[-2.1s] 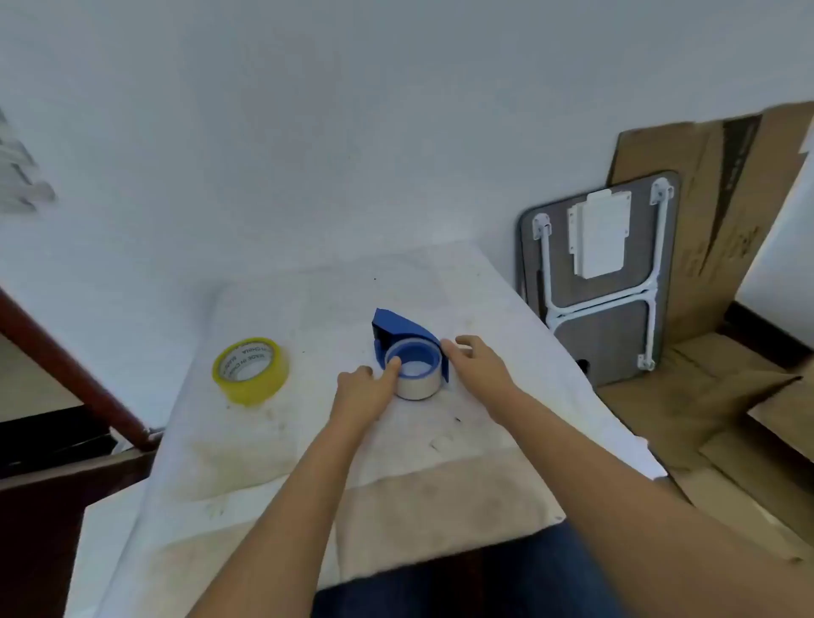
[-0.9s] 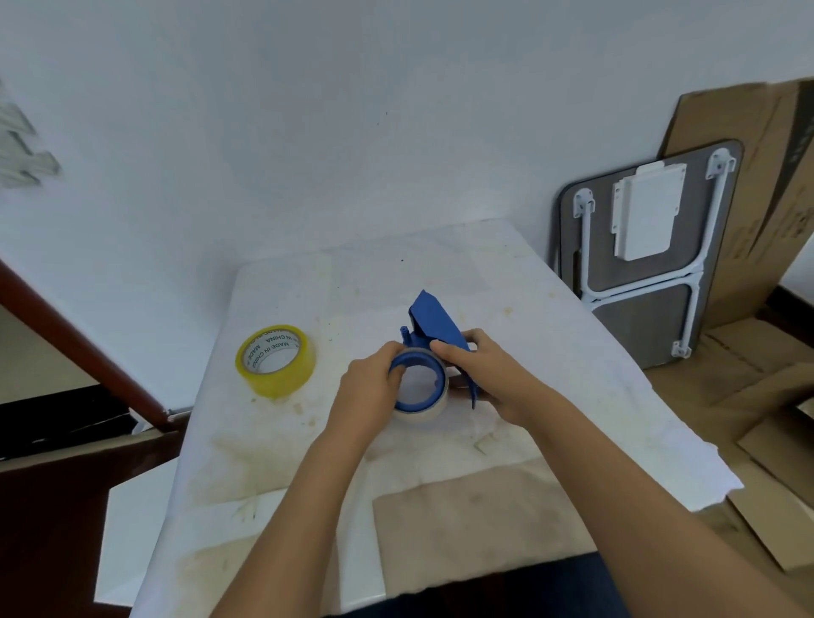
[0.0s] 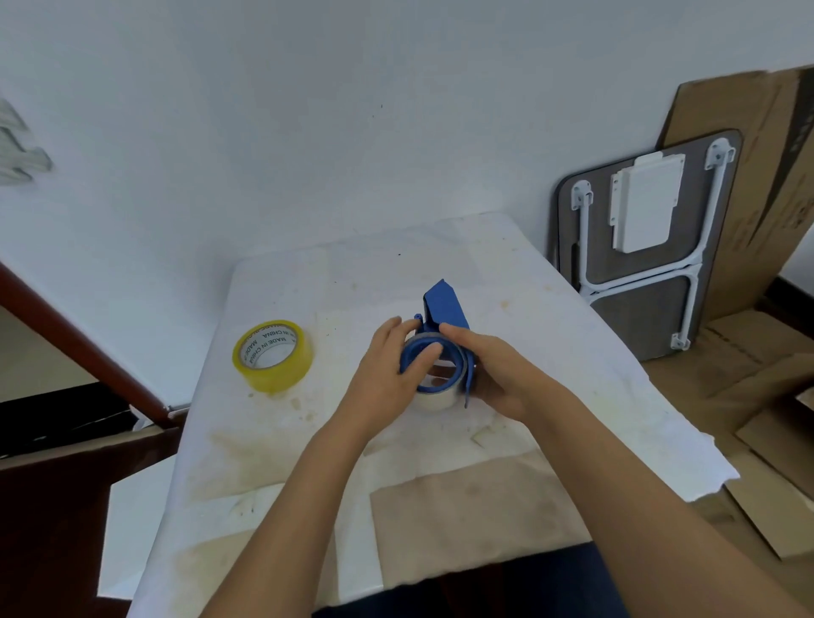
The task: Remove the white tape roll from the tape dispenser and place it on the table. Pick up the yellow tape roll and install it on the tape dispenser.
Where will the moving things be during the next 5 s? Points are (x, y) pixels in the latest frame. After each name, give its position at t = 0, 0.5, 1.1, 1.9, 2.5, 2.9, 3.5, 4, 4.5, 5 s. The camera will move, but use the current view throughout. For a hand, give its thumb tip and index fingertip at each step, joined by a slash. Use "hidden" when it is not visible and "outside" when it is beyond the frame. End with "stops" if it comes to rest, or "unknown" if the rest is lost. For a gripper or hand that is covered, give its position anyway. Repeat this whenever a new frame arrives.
blue tape dispenser: (444, 334) (449, 333) (456, 332) (481, 341) (467, 351) (460, 364) (460, 364) (460, 364) (460, 364) (468, 350)
white tape roll: (432, 371) (417, 363) (426, 368) (379, 327) (371, 320) stops
yellow tape roll: (272, 354) (272, 354) (272, 354) (272, 354) (272, 354) (279, 342) (416, 308) (435, 315) (436, 319) (414, 357)
left hand: (434, 345)/(421, 319) (429, 397)/(426, 320) (429, 407)/(443, 332) (400, 337)/(365, 298) (332, 339)/(299, 295) (309, 364)/(265, 306) (441, 368)/(388, 258) (443, 333)/(400, 270) (425, 328)/(400, 287) (375, 348)/(397, 311)
right hand: (439, 328)/(425, 339) (444, 340)/(443, 342) (437, 324)/(444, 337) (461, 319)/(475, 335) (458, 314)/(483, 329) (473, 302)/(499, 294) (457, 264)/(423, 292) (458, 305)/(435, 298) (464, 308)/(441, 306) (462, 341)/(489, 328)

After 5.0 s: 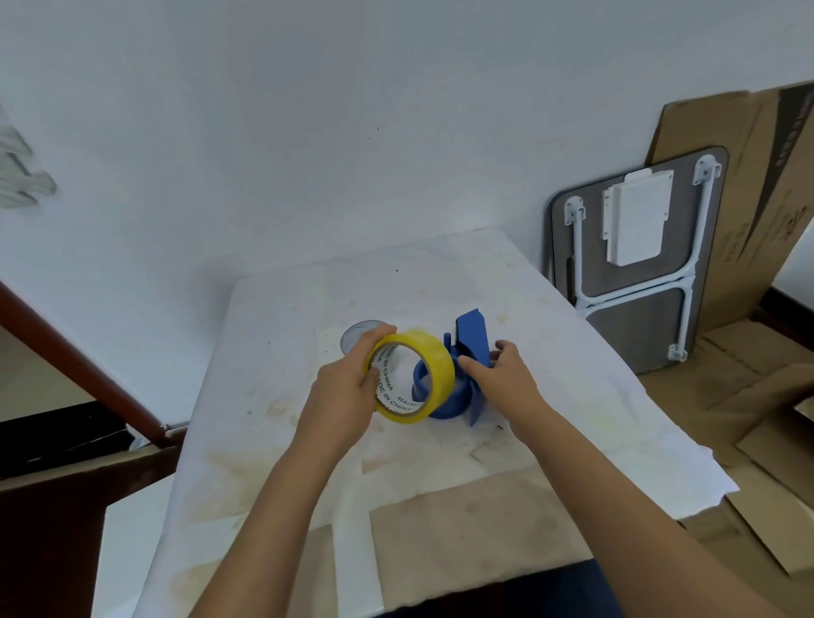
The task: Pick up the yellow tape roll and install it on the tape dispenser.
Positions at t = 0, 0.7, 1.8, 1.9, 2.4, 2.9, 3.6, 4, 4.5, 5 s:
blue tape dispenser: (464, 366) (477, 345) (468, 368) (471, 367) (471, 357) (470, 347) (462, 356) (460, 360) (455, 360) (453, 366)
yellow tape roll: (411, 375) (436, 381) (426, 379) (431, 382) (384, 385) (399, 377) (393, 365) (403, 380) (409, 373) (416, 396)
left hand: (374, 365)/(395, 327) (395, 363)/(417, 327) (376, 365)/(391, 321) (388, 366)/(396, 333) (397, 376)/(400, 360) (379, 358)/(398, 360) (398, 345)/(395, 336) (378, 345)/(388, 343) (387, 340)/(396, 333) (399, 348)/(418, 341)
right hand: (459, 356)/(486, 343) (477, 335)/(491, 318) (452, 355)/(474, 359) (455, 352)/(471, 360) (457, 336)/(468, 347) (448, 342)/(473, 335) (450, 345)/(450, 344) (445, 350)/(455, 341) (439, 355)/(448, 341) (442, 374)/(444, 352)

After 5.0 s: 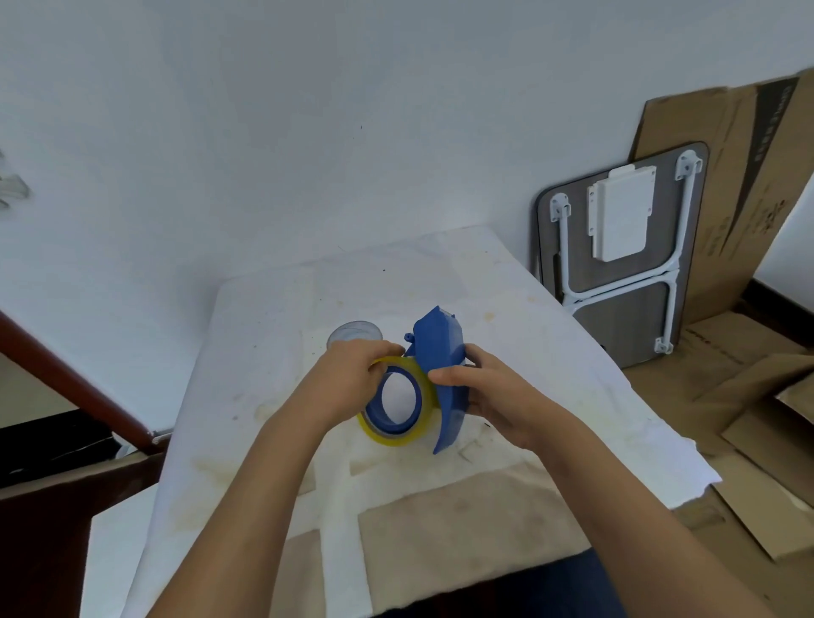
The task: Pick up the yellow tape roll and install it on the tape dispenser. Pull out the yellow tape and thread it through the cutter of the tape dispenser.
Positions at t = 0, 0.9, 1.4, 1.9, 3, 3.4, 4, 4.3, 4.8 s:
blue tape dispenser: (434, 368) (424, 379) (437, 368) (452, 357) (444, 347) (442, 343) (448, 346) stops
yellow tape roll: (396, 400) (402, 420) (425, 414) (440, 405) (439, 399) (444, 403) (455, 393) (456, 397) (454, 391)
left hand: (384, 349)/(404, 342) (401, 366)/(387, 371) (404, 366)/(415, 364) (408, 358)/(418, 347) (427, 344)/(432, 349) (428, 342)/(437, 343) (467, 385)/(469, 382) (467, 371)/(466, 378) (479, 396)/(474, 385)
right hand: (429, 375)/(431, 352) (430, 393)/(419, 352) (441, 369)/(432, 351) (469, 340)/(443, 345) (463, 357)/(448, 340) (437, 351)/(437, 353) (461, 343)/(462, 347) (466, 340)/(466, 342) (468, 336)/(466, 338)

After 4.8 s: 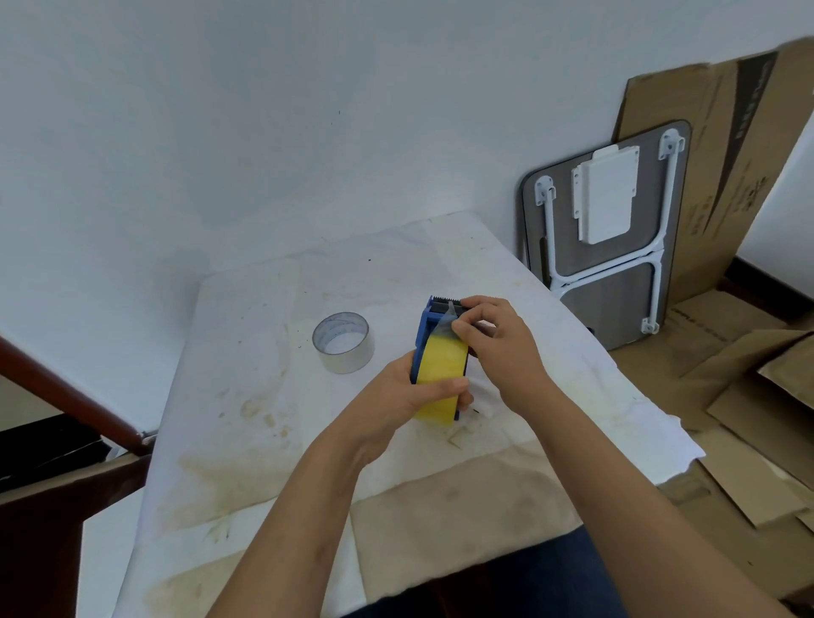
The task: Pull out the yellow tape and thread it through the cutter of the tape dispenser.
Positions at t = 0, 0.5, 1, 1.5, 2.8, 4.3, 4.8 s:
blue tape dispenser: (436, 334) (432, 339) (433, 337) (441, 329) (461, 352) (447, 338) (446, 339)
yellow tape roll: (441, 378) (440, 388) (445, 385) (443, 377) (440, 375) (427, 386) (428, 388)
left hand: (466, 382)/(461, 372) (461, 365)/(455, 366) (444, 356)/(452, 357) (453, 352)/(461, 354) (451, 378)/(431, 353) (449, 352)/(451, 373) (455, 351)/(433, 353)
right hand: (454, 324)/(452, 325) (471, 320)/(469, 324) (474, 320)/(476, 323) (468, 307)/(468, 311) (466, 307)/(472, 314) (455, 298)/(455, 307) (455, 300)/(455, 304)

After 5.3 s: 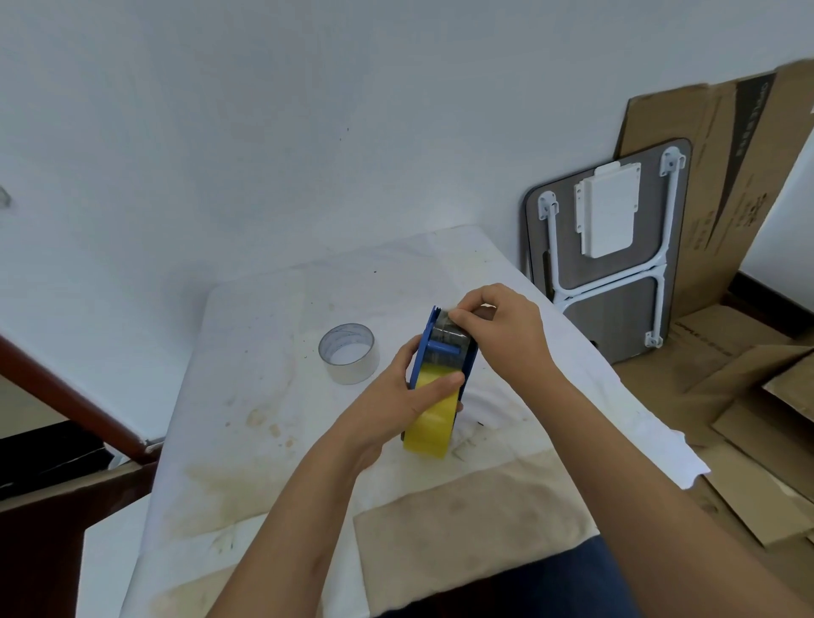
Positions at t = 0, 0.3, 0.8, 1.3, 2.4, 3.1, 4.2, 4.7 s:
blue tape dispenser: (444, 354) (443, 356) (443, 364) (444, 367) (423, 361) (415, 346) (445, 312) (431, 299)
yellow tape roll: (432, 409) (431, 411) (431, 422) (430, 427) (409, 416) (414, 400) (439, 346) (438, 328)
left hand: (463, 370)/(439, 335) (461, 376)/(434, 337) (453, 349)/(445, 356) (459, 357)/(445, 352) (435, 358)/(434, 337) (410, 327)/(439, 343) (423, 347)/(412, 331) (365, 317)/(365, 305)
right hand: (456, 309)/(459, 315) (458, 302)/(461, 309) (447, 299)/(452, 306) (455, 292)/(458, 301) (423, 315)/(425, 329) (442, 299)/(421, 307) (448, 339)/(456, 283) (447, 303)/(439, 273)

